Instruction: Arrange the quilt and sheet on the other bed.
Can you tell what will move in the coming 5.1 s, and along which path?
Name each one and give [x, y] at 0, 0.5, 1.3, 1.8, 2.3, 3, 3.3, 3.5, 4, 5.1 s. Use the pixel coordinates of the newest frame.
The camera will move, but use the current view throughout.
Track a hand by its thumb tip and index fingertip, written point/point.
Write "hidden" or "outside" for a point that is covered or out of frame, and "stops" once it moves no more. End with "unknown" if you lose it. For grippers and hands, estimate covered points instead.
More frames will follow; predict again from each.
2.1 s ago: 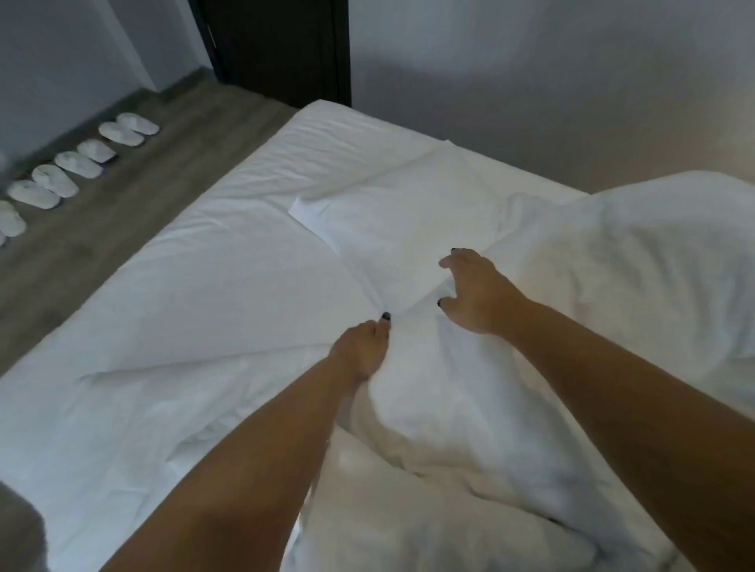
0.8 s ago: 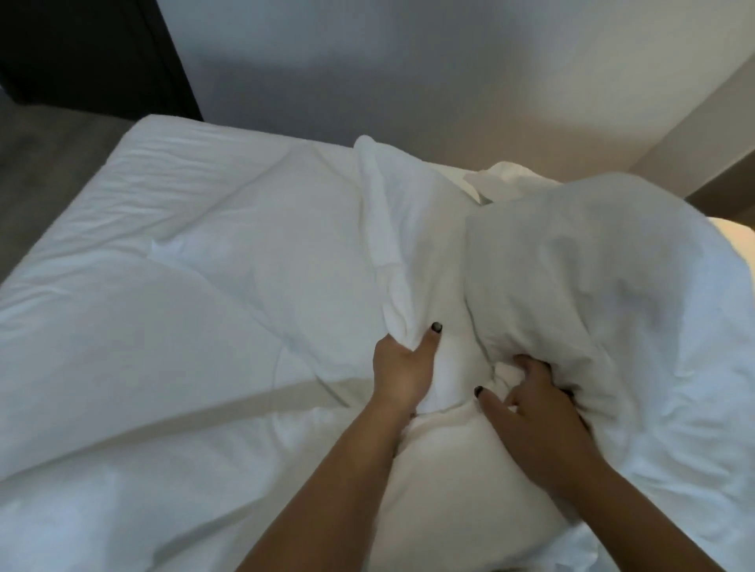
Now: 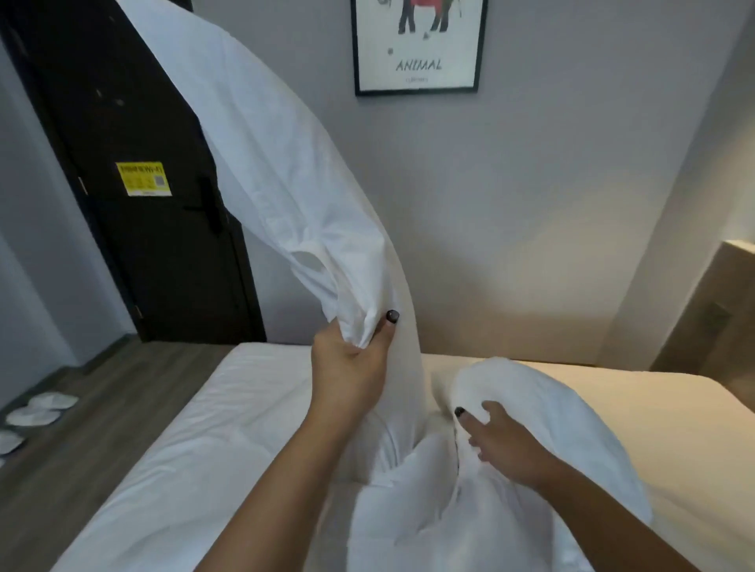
white pillow: [348, 265] [383, 128] outside hidden hidden hidden hidden hidden hidden hidden
white quilt: [507, 484] hidden hidden hidden hidden hidden hidden hidden hidden [441, 535]
right hand: [453, 408]/[476, 401] [502, 205]/[456, 233] outside unknown

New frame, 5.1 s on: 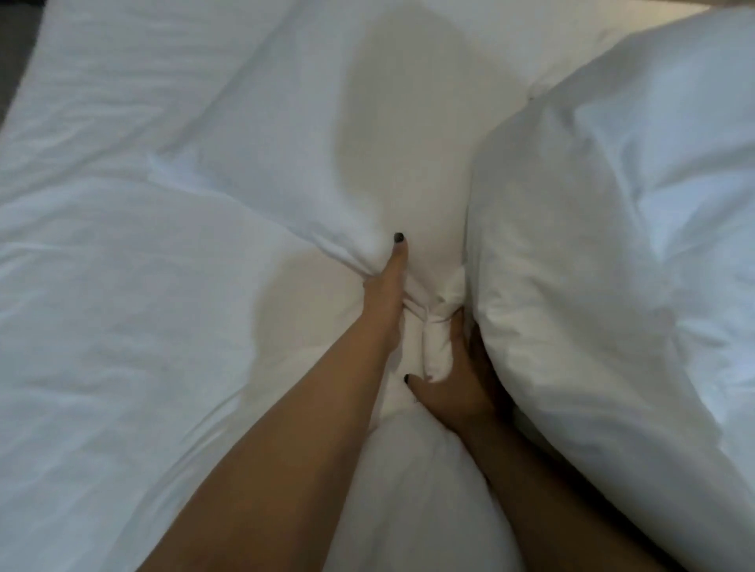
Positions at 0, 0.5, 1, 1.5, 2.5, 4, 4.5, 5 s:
white quilt: [590, 318] [630, 339] outside hidden hidden hidden hidden hidden
left hand: [413, 229]/[406, 254] [434, 221]/[416, 251] [414, 282]/[429, 399] unknown
right hand: [412, 374]/[450, 314] [421, 383]/[479, 314] outside/[588, 430] unknown

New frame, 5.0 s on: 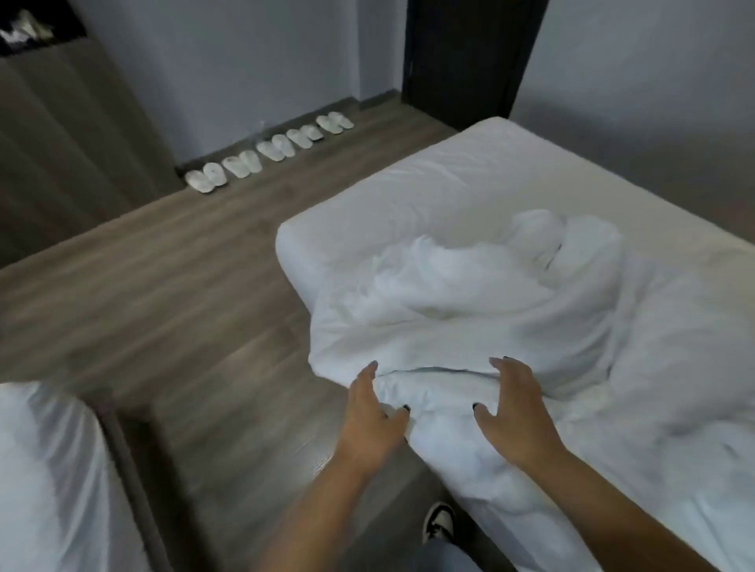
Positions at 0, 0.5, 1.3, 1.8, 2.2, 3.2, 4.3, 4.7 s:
white quilt: [554, 342] [613, 335] [688, 301] [642, 305] [722, 253] outside [597, 248] [512, 226]
left hand: [403, 409]/[383, 366] [476, 351]/[450, 329] [629, 136]/[616, 117] [452, 278]/[412, 305] [584, 194]/[579, 208] outside [589, 195]/[608, 146] [496, 220]/[491, 203]
right hand: [473, 404]/[490, 359] [533, 414]/[560, 386] outside [695, 350]/outside [525, 276]/[596, 222] outside outside/[752, 135] unknown

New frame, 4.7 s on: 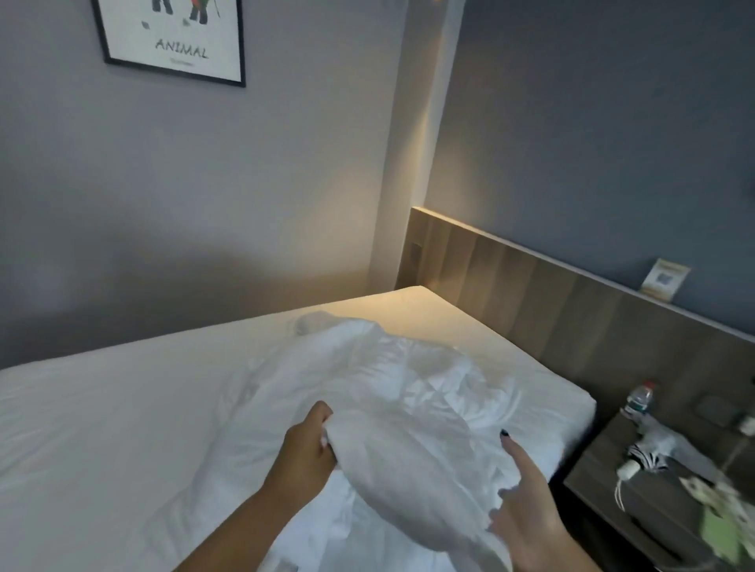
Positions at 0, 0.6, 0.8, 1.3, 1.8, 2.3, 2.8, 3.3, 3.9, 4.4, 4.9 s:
white quilt: [377, 430] [287, 547] [212, 564] outside outside outside outside [52, 493] [125, 519] outside outside
left hand: [332, 440]/[332, 437] outside outside outside outside outside outside outside [18, 547]/[15, 570] outside outside

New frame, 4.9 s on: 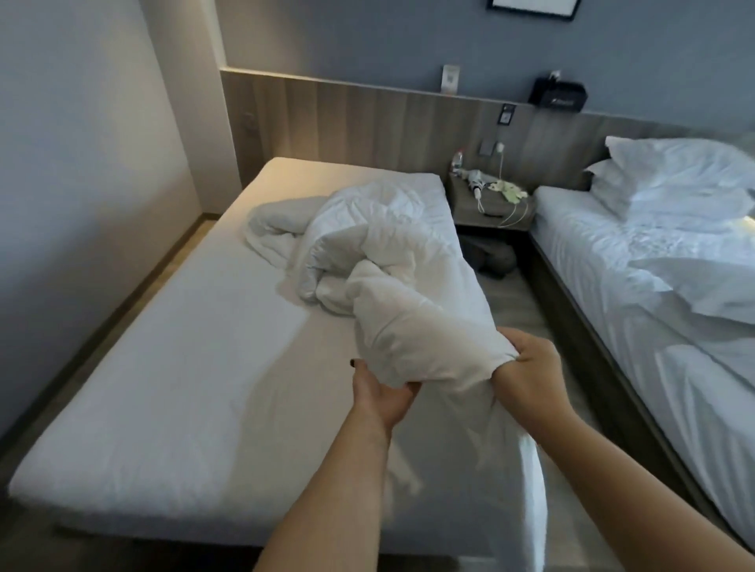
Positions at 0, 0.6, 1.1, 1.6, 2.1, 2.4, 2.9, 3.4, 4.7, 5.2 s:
white quilt: [395, 271] [361, 284] [347, 299] [363, 305] [379, 318] [385, 321] [390, 320] [387, 338] [273, 257] [266, 378]
left hand: [363, 347]/[402, 352] [294, 359]/[270, 339] [169, 472]/[227, 497] [231, 392]/[239, 389] [344, 552]/[355, 489] outside [165, 454]/[221, 494] [274, 456]/[272, 461] outside outside
right hand: [494, 361]/[490, 368] [287, 533]/[333, 405] [286, 476]/[263, 469] [369, 554]/[347, 564] [296, 456]/[338, 408] [307, 489]/[320, 489] [377, 488]/[374, 503] [369, 565]/outside [67, 195]/[83, 199] [66, 462]/[86, 494]

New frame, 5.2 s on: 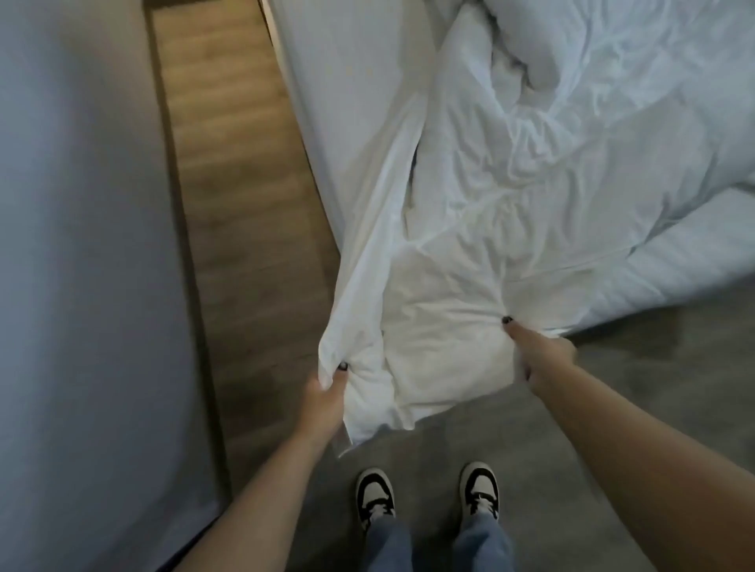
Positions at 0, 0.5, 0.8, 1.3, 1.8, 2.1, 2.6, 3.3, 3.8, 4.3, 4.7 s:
white quilt: [543, 165] [534, 238] [527, 236] [550, 164] [550, 164] [550, 164] [606, 120] [685, 139] [672, 122] [680, 52] [680, 52]
left hand: [342, 366]/[339, 361] [315, 389]/[326, 386] [322, 393]/[296, 366] [500, 399]/[498, 344] outside outside outside outside outside outside outside
right hand: [504, 316]/[529, 339] [550, 412]/[563, 416] [509, 396]/[505, 393] [623, 409]/[596, 407] outside outside outside outside outside outside outside

